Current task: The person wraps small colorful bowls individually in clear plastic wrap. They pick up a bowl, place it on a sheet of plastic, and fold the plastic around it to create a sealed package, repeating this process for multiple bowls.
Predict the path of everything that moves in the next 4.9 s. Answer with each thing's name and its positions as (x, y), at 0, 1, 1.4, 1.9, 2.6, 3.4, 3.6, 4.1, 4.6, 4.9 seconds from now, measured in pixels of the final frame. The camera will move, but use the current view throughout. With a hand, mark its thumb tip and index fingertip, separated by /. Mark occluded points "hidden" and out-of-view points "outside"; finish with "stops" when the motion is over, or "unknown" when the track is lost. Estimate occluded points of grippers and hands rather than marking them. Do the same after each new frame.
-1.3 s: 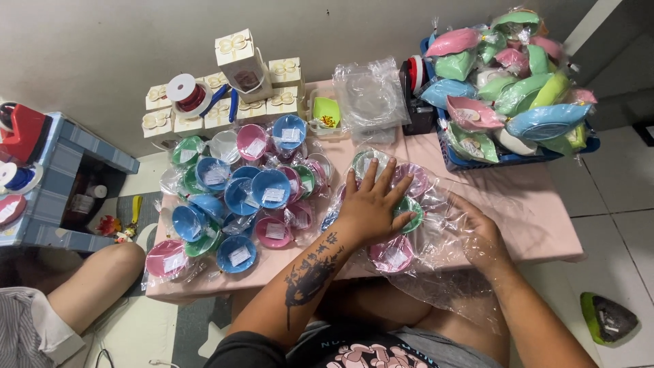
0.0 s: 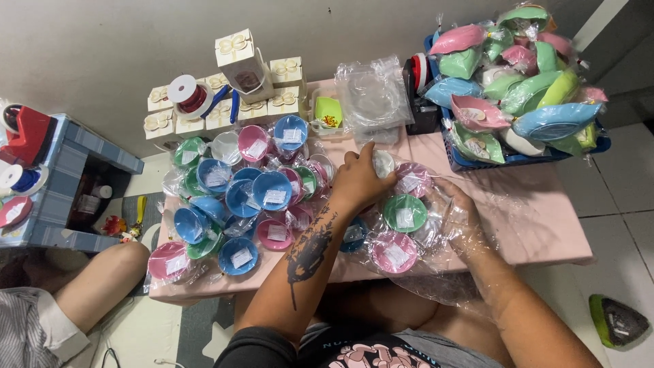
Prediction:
left hand: (396, 174)/(371, 145) (391, 179)/(403, 159) (419, 218)/(414, 177) (410, 210)/(412, 174) (401, 255)/(390, 205) (406, 248)/(405, 205) stops
right hand: (442, 181)/(429, 182) (447, 193)/(439, 177) (433, 195)/(421, 181) (465, 224)/(472, 204) (421, 266)/(416, 241) (450, 231)/(464, 212) (458, 236)/(468, 188) (428, 227)/(437, 208) (424, 225)/(436, 217) (424, 224)/(434, 213)

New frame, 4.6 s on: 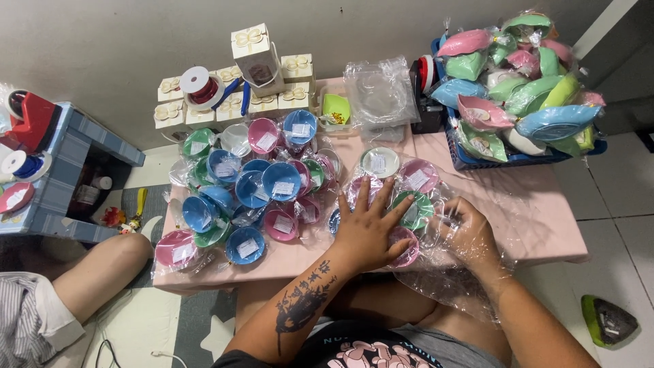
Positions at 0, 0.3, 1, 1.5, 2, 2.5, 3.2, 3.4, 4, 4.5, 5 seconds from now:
left hand: (414, 241)/(410, 197) (413, 242)/(411, 198) (411, 240)/(406, 198) (412, 240)/(407, 199) (410, 209)/(395, 175) (408, 205)/(400, 181) (407, 205)/(396, 184) (411, 210)/(399, 182) (407, 216)/(399, 176) (313, 322)/(326, 324) (265, 321)/(270, 318)
right hand: (428, 219)/(440, 211) (428, 218)/(437, 208) (446, 198)/(445, 186) (435, 207)/(428, 189) (434, 194)/(432, 187) (429, 194)/(430, 184) (424, 199)/(426, 177) (426, 200)/(429, 175) (445, 218)/(447, 184) (572, 273)/(570, 262) (361, 296)/(354, 288)

